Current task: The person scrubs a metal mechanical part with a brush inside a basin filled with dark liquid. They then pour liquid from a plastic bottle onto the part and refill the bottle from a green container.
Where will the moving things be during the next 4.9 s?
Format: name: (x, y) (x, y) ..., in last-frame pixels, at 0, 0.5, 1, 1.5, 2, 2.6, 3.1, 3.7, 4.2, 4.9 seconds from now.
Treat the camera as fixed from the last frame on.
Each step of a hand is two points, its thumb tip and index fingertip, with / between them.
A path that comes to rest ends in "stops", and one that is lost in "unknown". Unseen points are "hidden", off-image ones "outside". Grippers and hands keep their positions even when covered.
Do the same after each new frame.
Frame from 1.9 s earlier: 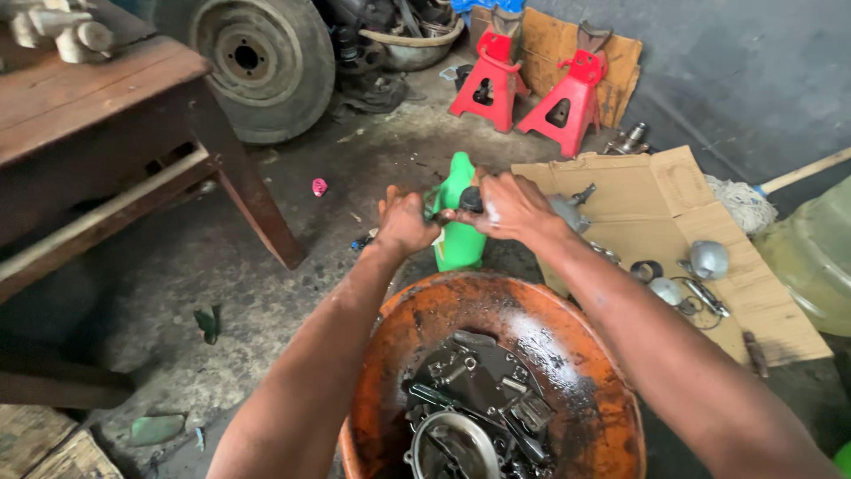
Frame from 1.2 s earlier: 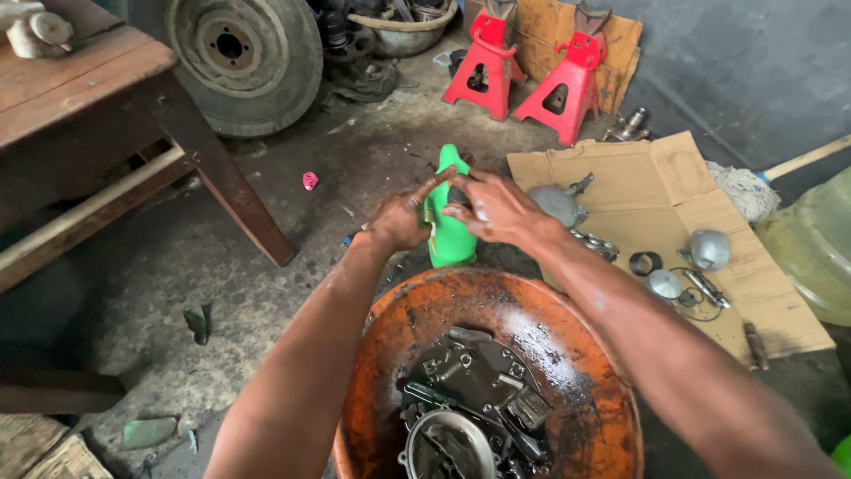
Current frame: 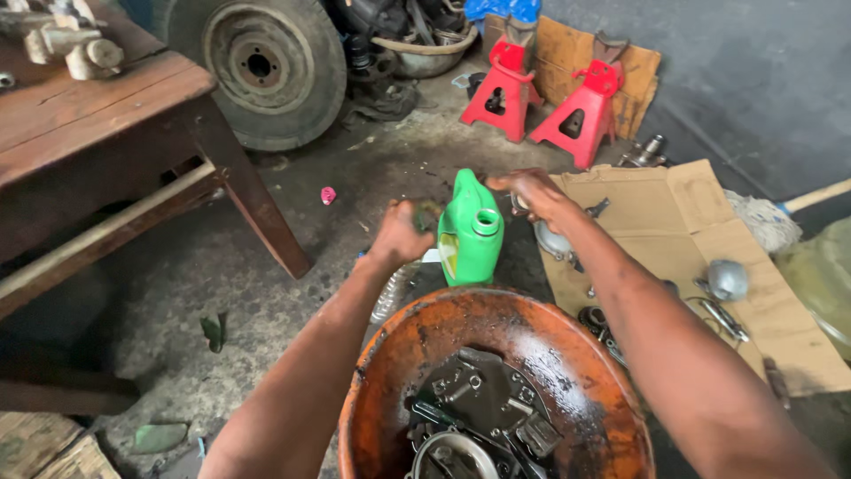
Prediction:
green plastic jug: (469, 234) (466, 234) (465, 221) (515, 284) (541, 284) (559, 278) (566, 274) (572, 271) stops
small clear plastic bottle: (396, 285) (343, 301) (426, 330) (483, 439) (485, 466) (490, 456) (494, 456) (494, 453) (495, 451) (499, 464)
left hand: (432, 234)/(436, 216) (363, 270)/(350, 267) (466, 295)/(443, 283) (539, 395)/(506, 355) (545, 404)/(506, 409) (553, 392)/(510, 401) (558, 391)/(518, 392) (559, 383)/(512, 387) (555, 380)/(516, 379) (553, 385)/(522, 374)
right hand: (496, 183)/(502, 186) (458, 192)/(461, 195) (498, 206)/(515, 183) (515, 297)/(528, 245) (530, 320)/(555, 278) (540, 312)/(568, 282) (543, 316)/(568, 284) (541, 314)/(568, 286) (537, 317)/(570, 286) (532, 321)/(565, 297)

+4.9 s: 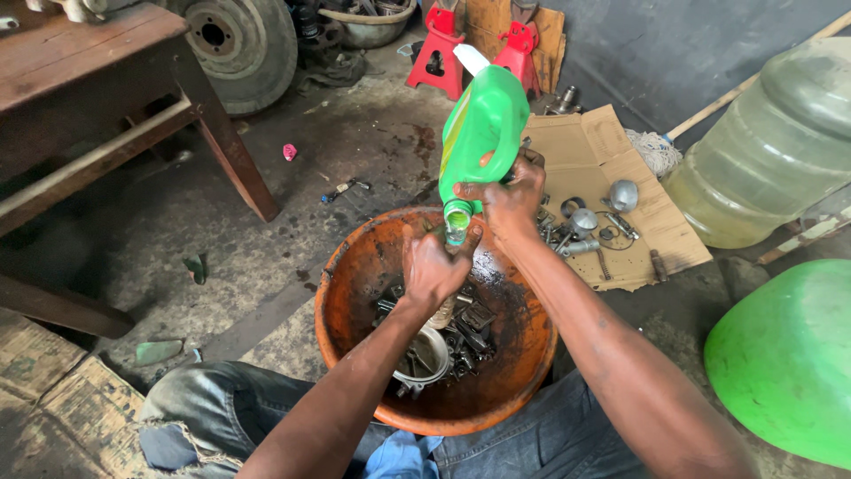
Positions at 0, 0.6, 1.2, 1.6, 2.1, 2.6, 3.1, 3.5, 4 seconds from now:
left hand: (476, 233)/(458, 238) (477, 237)/(456, 252) (473, 240)/(449, 261) (477, 235)/(456, 231) (480, 236)/(447, 259) stops
right hand: (460, 188)/(480, 166) (462, 188)/(479, 165) (463, 188)/(477, 164) (460, 186)/(478, 164) (460, 183)/(479, 159) (459, 177)/(480, 157) (460, 175)/(478, 154) (467, 173)/(482, 152) (463, 171)/(482, 146)

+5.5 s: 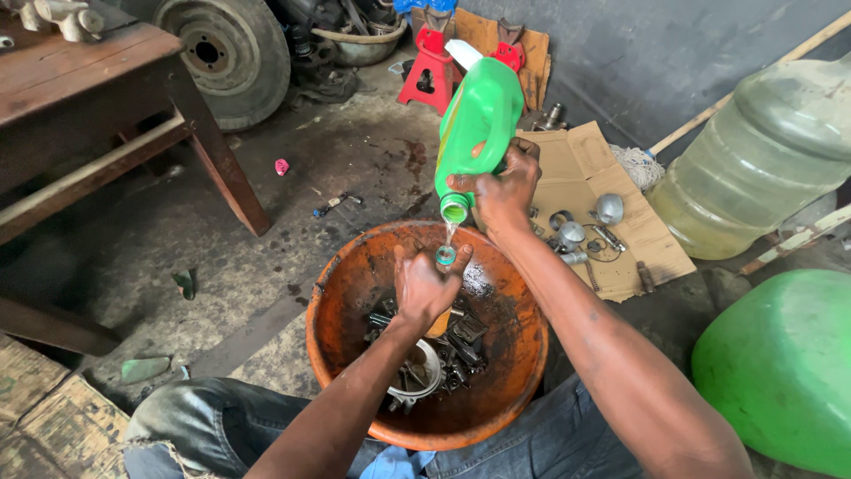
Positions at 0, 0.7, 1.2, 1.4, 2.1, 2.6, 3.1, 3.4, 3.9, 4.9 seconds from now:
left hand: (471, 251)/(444, 269) (470, 250)/(444, 267) (473, 249)/(443, 273) (471, 251)/(443, 275) (471, 246)/(444, 269) (472, 245)/(441, 276) (472, 243)/(440, 265) (471, 240)/(439, 269) (472, 240)/(434, 269) (473, 229)/(443, 235)

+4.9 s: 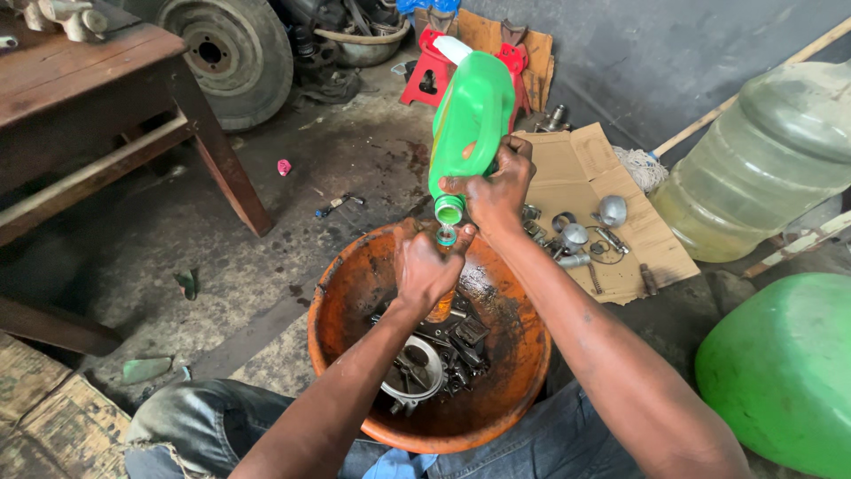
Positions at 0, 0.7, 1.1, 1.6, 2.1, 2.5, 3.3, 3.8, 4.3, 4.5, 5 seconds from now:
green plastic jug: (469, 126) (468, 123) (469, 122) (468, 121) (468, 121) (449, 126) (395, 174) (387, 164) (380, 162) (383, 164) (389, 171)
black jug cap: hidden hidden hidden hidden hidden hidden hidden hidden (386, 119) (381, 141) (385, 143)
small clear plastic bottle: (440, 295) (439, 292) (437, 291) (437, 290) (435, 288) (422, 258) (325, 199) (328, 191) stops
left hand: (474, 230)/(444, 235) (473, 229)/(436, 261) (473, 227)/(434, 246) (472, 228)/(437, 253) (470, 224)/(442, 233) (454, 195)/(426, 211) (345, 147)/(318, 153) (343, 144)/(324, 149) (353, 137)/(325, 140) (352, 137)/(322, 140) (346, 136)/(318, 141)
right hand: (445, 187)/(467, 157) (446, 186)/(463, 158) (446, 182)/(463, 159) (447, 179)/(462, 156) (445, 181)/(460, 159) (435, 148)/(453, 120) (394, 124)/(396, 138) (391, 110)/(421, 116) (371, 128)/(379, 118) (379, 159)/(376, 137) (389, 156)/(400, 140)

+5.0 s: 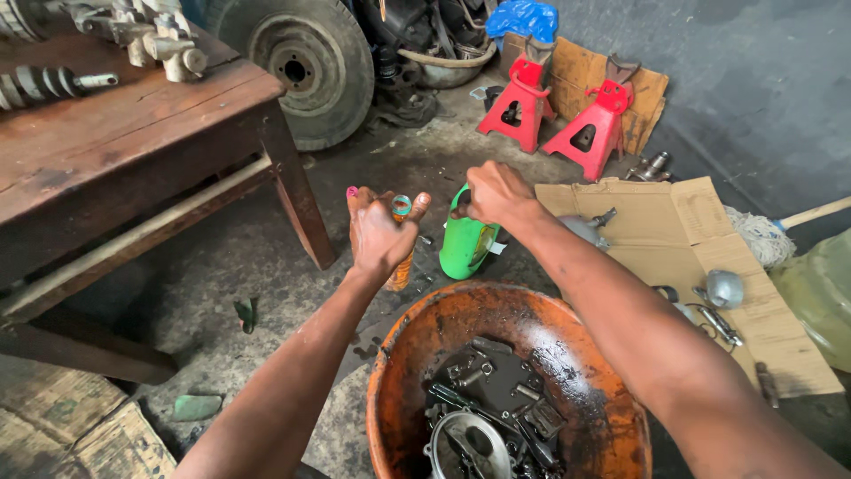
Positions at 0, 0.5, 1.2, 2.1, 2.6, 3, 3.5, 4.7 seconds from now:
green plastic jug: (468, 236) (470, 235) (475, 233) (494, 241) stops
black jug cap: (464, 200) (460, 193) (446, 196) (469, 199) stops
left hand: (428, 202)/(394, 200) (424, 202)/(395, 205) (424, 198)/(394, 200) (434, 197)/(406, 203) (439, 199)/(408, 202) (437, 198)/(408, 202) (440, 197)/(411, 203) (433, 199)/(400, 196)
right hand: (467, 215)/(481, 197) (449, 210)/(473, 189) (446, 205)/(468, 201) (477, 208)/(456, 189) (472, 214)/(449, 195) (475, 216)/(480, 179) (465, 214)/(465, 190) (460, 217)/(474, 179)

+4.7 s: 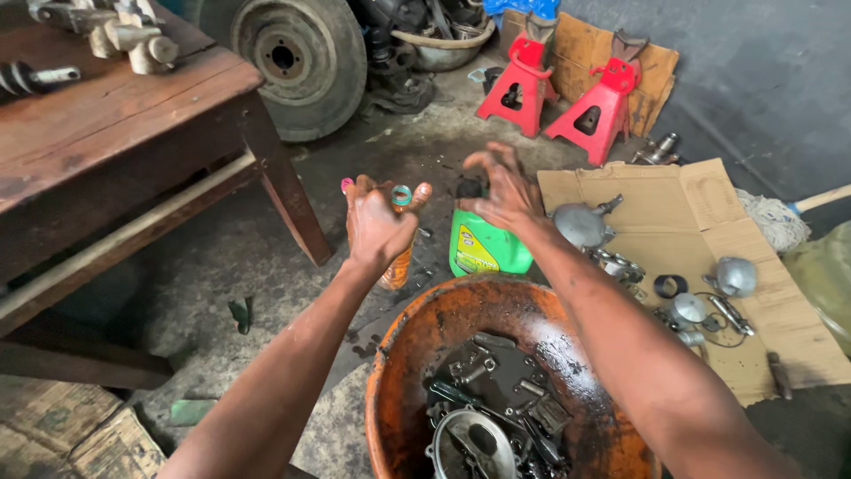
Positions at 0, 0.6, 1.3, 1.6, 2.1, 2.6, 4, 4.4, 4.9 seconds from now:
black jug cap: (468, 189) (470, 178) (462, 168) stops
small clear plastic bottle: (396, 254) (403, 249) (451, 297) (534, 372) (558, 385) (553, 398) (555, 413) (548, 402) (550, 415)
teal bottle cap: hidden hidden hidden hidden (556, 351) (563, 369) (568, 355) (535, 353) hidden
left hand: (428, 191)/(393, 188) (433, 192)/(402, 194) (492, 247)/(456, 238) (570, 362)/(543, 320) (576, 369)/(570, 332) (579, 386)/(595, 356) (568, 369)/(576, 346) (567, 353)/(521, 364) (569, 389)/(549, 363)
right hand: (458, 209)/(472, 168) (456, 194)/(472, 177) (471, 307)/(472, 262) (507, 393)/(516, 346) (529, 411)/(543, 370) (523, 419)/(530, 376) (539, 443)/(531, 390) (530, 431)/(531, 384) (544, 446)/(530, 392)

